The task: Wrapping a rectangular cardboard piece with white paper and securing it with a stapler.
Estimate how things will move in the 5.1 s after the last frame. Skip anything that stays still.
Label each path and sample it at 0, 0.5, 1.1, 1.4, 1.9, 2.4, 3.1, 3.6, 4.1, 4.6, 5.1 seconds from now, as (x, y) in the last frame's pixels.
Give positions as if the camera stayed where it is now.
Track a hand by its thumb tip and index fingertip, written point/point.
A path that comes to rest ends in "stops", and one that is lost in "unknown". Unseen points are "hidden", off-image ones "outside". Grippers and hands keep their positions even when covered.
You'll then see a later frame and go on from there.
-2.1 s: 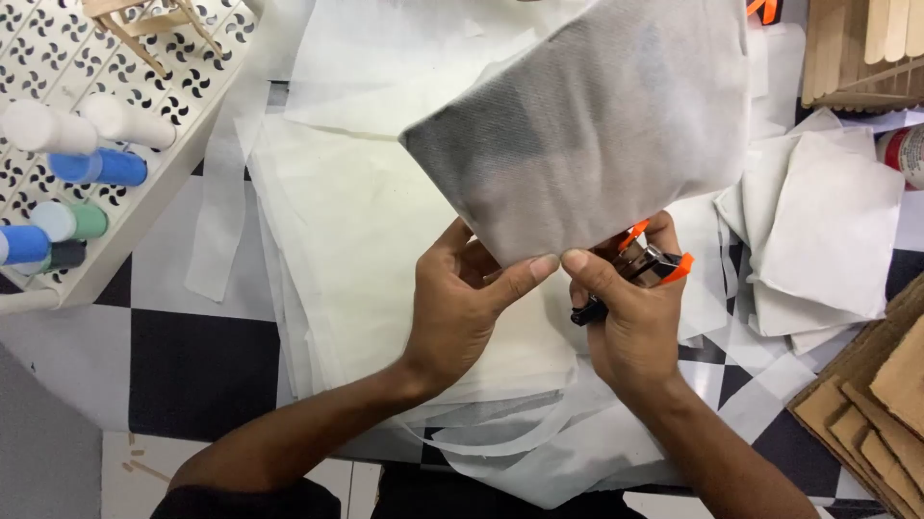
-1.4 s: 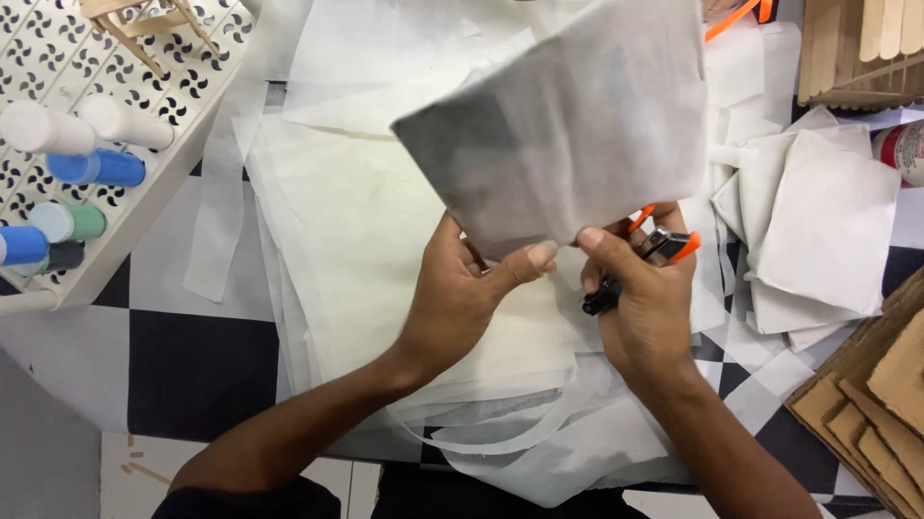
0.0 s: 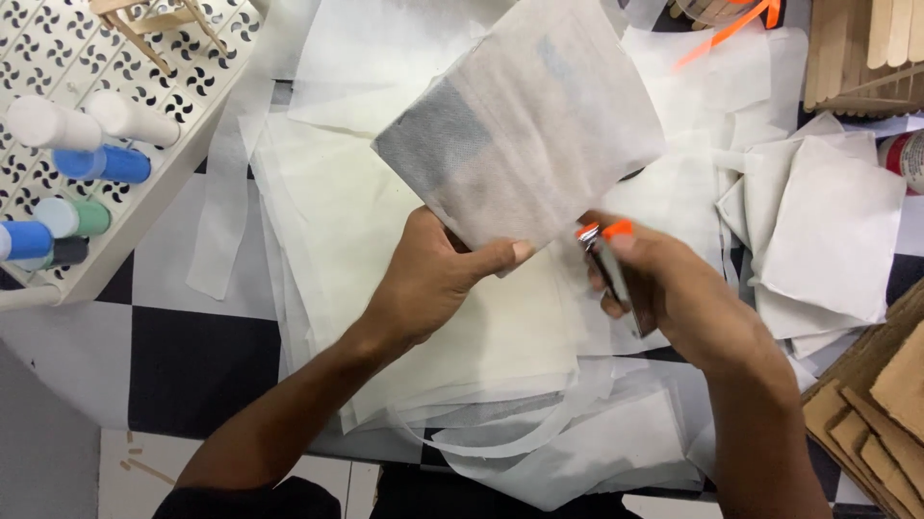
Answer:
cardboard rectangle wrapped in white paper: (523, 127) (531, 137) (546, 152) (563, 161) (574, 167) (578, 169) (573, 164) (510, 110) (535, 119) (540, 94) (477, 88)
metal stapler with orange tips: (614, 274) (606, 308) (608, 293) (613, 298) (618, 308) (618, 309) (617, 306) (666, 253) (691, 239) (693, 237) (651, 226)
left hand: (528, 246)/(477, 273) (527, 253)/(458, 268) (544, 260)/(531, 262) (549, 272)/(535, 262) (549, 277)/(541, 261) (549, 278)/(552, 255) (549, 272)/(544, 254) (489, 219)/(466, 216) (482, 233)/(444, 255) (539, 240)/(529, 229) (491, 199)/(446, 128)
right hand: (617, 240)/(569, 235) (564, 314)/(564, 324) (584, 244)/(603, 230) (573, 254)/(579, 306) (565, 266)/(550, 234) (565, 268)/(557, 268) (566, 263)/(575, 289) (666, 209)/(624, 200) (645, 212)/(690, 186) (628, 215)/(683, 195) (602, 238)/(630, 172)

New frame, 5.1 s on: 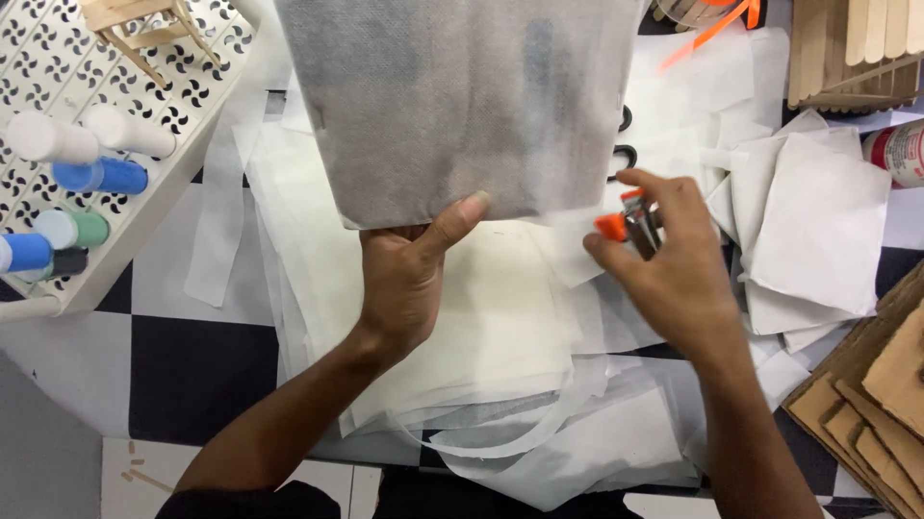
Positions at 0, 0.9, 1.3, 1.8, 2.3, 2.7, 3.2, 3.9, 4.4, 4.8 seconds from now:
cardboard rectangle wrapped in white paper: (465, 98) (535, 132) (552, 123) (533, 132) (522, 129) (504, 122) (502, 127) (491, 126) (488, 114) (482, 110)
metal stapler with orange tips: (638, 228) hidden hidden hidden hidden (661, 222) stops
left hand: (480, 204)/(437, 137) (534, 240)/(512, 189) (523, 224)/(524, 248) (522, 232)/(514, 228) (520, 231)/(503, 221) (510, 225)/(496, 220) (514, 227)/(503, 224) (520, 239)/(521, 230) (509, 234)/(494, 213) (512, 228)/(487, 196)
right hand: (592, 241)/(618, 177) (605, 229)/(636, 240) (605, 222)/(650, 248) (588, 233)/(603, 217) (581, 233)/(594, 223) (590, 230)/(593, 228) (584, 233)/(597, 236) (571, 240)/(580, 214) (542, 245)/(546, 227) (549, 241)/(553, 226)

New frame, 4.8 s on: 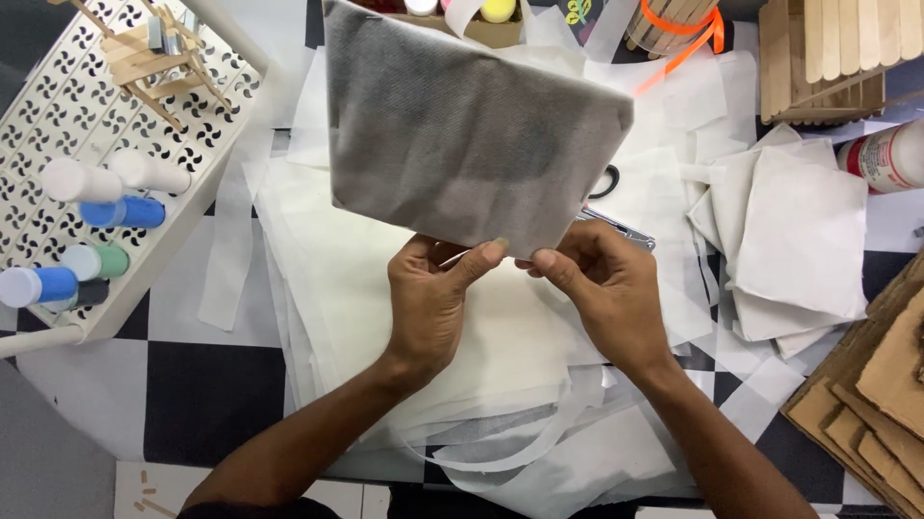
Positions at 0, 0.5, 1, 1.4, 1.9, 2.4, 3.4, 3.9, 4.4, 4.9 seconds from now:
cardboard rectangle wrapped in white paper: (468, 138) (491, 144) (509, 149) (508, 161) (516, 142) (521, 143) (514, 150) (510, 150) (519, 143) (474, 109)
left hand: (500, 246)/(478, 216) (458, 211)/(459, 201) (473, 226)/(462, 206) (511, 257)/(501, 241) (514, 256)/(501, 241) (494, 241)/(485, 225) (479, 236)/(494, 227) (488, 244)/(492, 221) (493, 243)/(475, 210) (467, 216)/(426, 178)
right hand: (536, 256)/(540, 242) (546, 255)/(553, 235) (545, 255)/(557, 229) (550, 261)/(559, 239) (535, 261)/(545, 240) (545, 260)/(558, 237) (537, 254)/(549, 230) (532, 256)/(543, 238) (530, 250)/(539, 237) (564, 241)/(572, 218)

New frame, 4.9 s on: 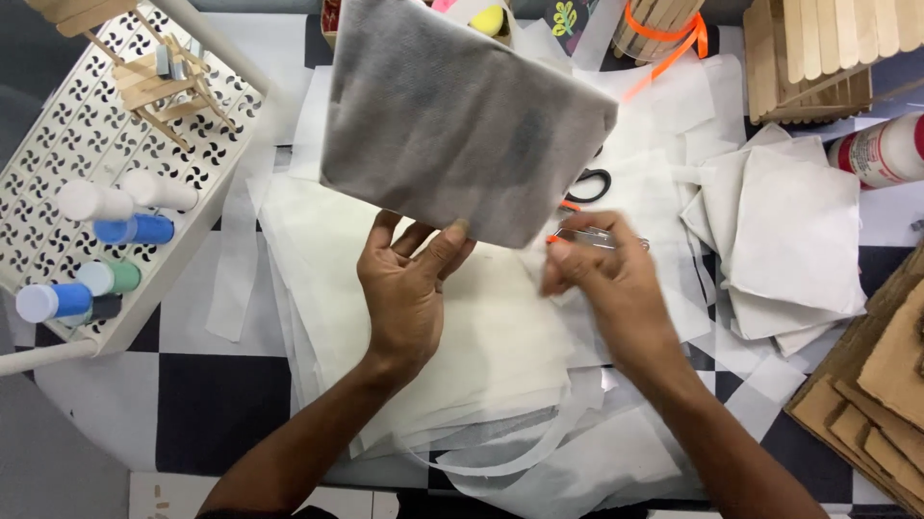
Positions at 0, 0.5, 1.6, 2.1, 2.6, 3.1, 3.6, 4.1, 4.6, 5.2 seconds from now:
cardboard rectangle wrapped in white paper: (462, 123) (478, 148) (474, 147) (483, 146) (477, 144) (441, 158) (452, 174) (463, 182) (478, 161) (454, 219)
left hand: (459, 225)/(420, 189) (483, 252)/(453, 214) (485, 251)/(468, 234) (485, 248)/(474, 231) (494, 257)/(479, 241) (500, 259)/(478, 230) (511, 272)/(492, 242) (520, 264)/(498, 236) (500, 257)/(484, 236) (534, 295)/(512, 220)
right hand: (554, 245)/(562, 223) (534, 256)/(541, 237) (525, 261)/(532, 249) (515, 263)/(521, 256) (525, 264)/(531, 257) (524, 255)/(534, 220) (518, 267)/(534, 229) (535, 259)/(554, 211) (529, 270)/(548, 247) (553, 241)/(552, 246)

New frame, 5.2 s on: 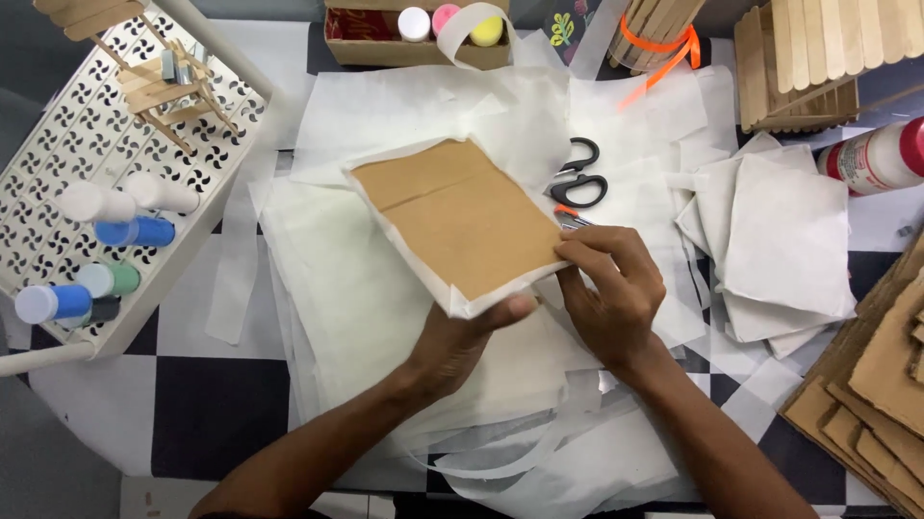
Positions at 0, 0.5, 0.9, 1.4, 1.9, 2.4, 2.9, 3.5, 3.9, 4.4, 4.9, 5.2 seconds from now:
cardboard rectangle wrapped in white paper: (459, 221) (451, 173) (460, 168) (500, 249) (468, 338) (458, 340) (461, 343) (471, 355) (471, 355) (484, 368) (479, 370) (454, 359)
left hand: (538, 295)/(516, 223) (480, 264)/(474, 212) (524, 276)/(547, 250) (509, 282)/(510, 252) (508, 277)/(512, 259) (498, 263)/(503, 250) (504, 269)/(512, 254) (510, 270)/(514, 269) (504, 265)/(513, 262) (514, 283)/(518, 269) stops
right hand: (555, 244)/(555, 248) (552, 243)/(584, 194) (564, 232)/(576, 207) (592, 231)/(604, 192) (530, 280)/(527, 253) (523, 269)/(511, 253) (518, 275)/(518, 258) (512, 285)/(514, 244) (514, 280)/(510, 256) (523, 278)/(514, 257) (524, 283)/(514, 271) (527, 286)/(512, 277)

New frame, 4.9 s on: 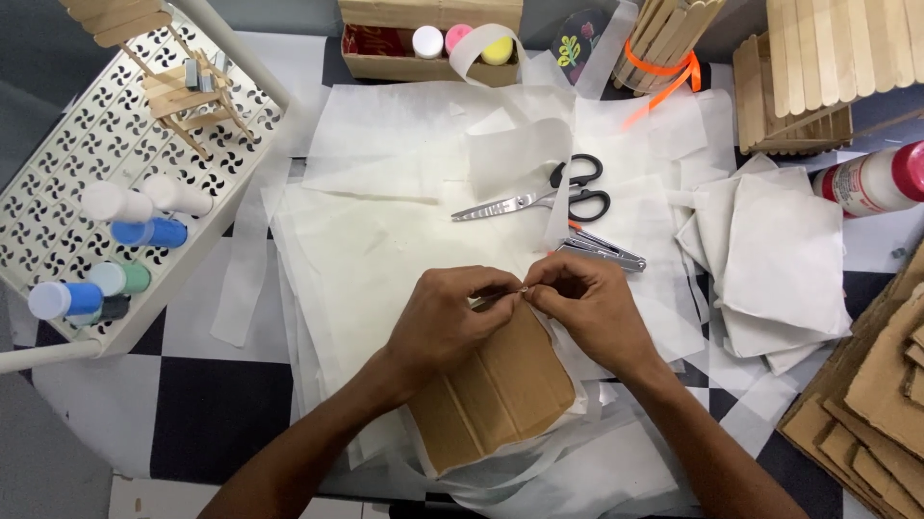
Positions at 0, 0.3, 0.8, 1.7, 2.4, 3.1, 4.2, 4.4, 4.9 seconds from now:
cardboard rectangle wrapped in white paper: (484, 378) (459, 367) (453, 357) (467, 360) (465, 368) (464, 373) (462, 377) (463, 383) (496, 299)
left hand: (522, 297)/(524, 284) (519, 293)/(522, 280) (515, 292)/(521, 280) (514, 278)/(515, 270) (512, 287)/(518, 280) (512, 290)/(519, 285) (520, 309)/(530, 300) (526, 323)/(536, 314) (484, 343)/(489, 335)
right hand: (529, 294)/(519, 282) (532, 297)/(517, 287) (526, 288)/(522, 271) (525, 297)/(518, 269) (527, 288)/(516, 271) (531, 302)/(513, 299) (531, 302)/(523, 304) (535, 314)/(534, 319) (613, 303)/(617, 312)

